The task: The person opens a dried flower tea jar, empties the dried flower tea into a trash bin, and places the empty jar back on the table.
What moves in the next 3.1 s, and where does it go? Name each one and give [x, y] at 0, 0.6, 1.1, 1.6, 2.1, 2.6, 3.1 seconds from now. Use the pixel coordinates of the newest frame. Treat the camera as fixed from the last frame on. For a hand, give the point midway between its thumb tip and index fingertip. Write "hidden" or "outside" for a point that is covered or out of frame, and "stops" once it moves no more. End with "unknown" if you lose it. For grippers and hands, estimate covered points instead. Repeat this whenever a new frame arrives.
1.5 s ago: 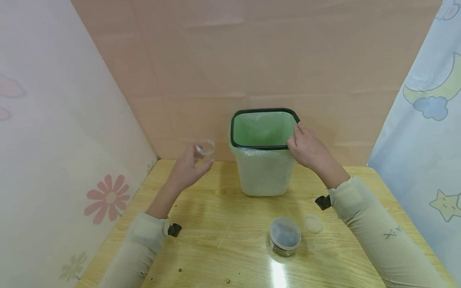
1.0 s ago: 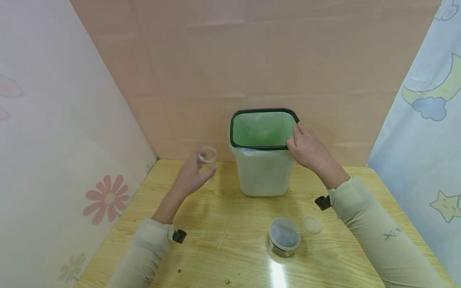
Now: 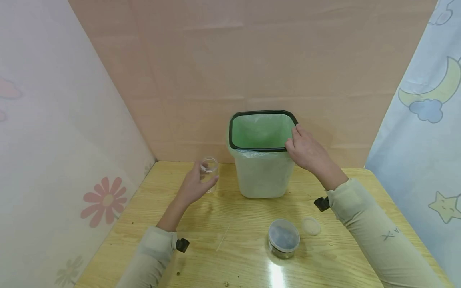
small clear plastic jar: [208, 170] [209, 173] [210, 175] [211, 177] [216, 182] [220, 187] [223, 190]
left hand: [215, 172] [216, 174] [218, 177] [219, 180] [223, 184] [227, 187] [230, 190]

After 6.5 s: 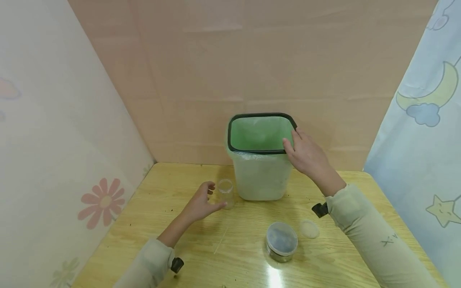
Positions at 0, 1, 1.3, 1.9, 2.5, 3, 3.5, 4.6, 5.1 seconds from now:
left hand: [223, 195] [238, 213] [249, 224] [262, 234] [269, 236] [273, 237] [274, 241] [280, 245] [286, 245]
right hand: [293, 134] [294, 139] [294, 141] [296, 157] [288, 183] [277, 201] [275, 214] [272, 227] [272, 231]

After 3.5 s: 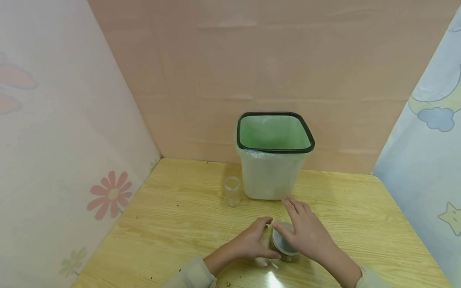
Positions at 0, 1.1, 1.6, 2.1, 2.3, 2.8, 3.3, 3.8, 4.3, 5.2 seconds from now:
wide lidded jar of dried flower tea: [286, 242] [286, 242] [285, 241] [285, 241] [285, 241] [283, 238] [278, 233] [270, 230] [266, 229] [265, 228]
left hand: [281, 240] [287, 245] [292, 246] [293, 245] [292, 244] [293, 242] [288, 237] [278, 236] [272, 236] [269, 233]
right hand: [283, 213] [279, 227] [279, 231] [279, 235] [279, 236] [279, 232] [277, 224] [272, 221] [268, 222] [266, 223]

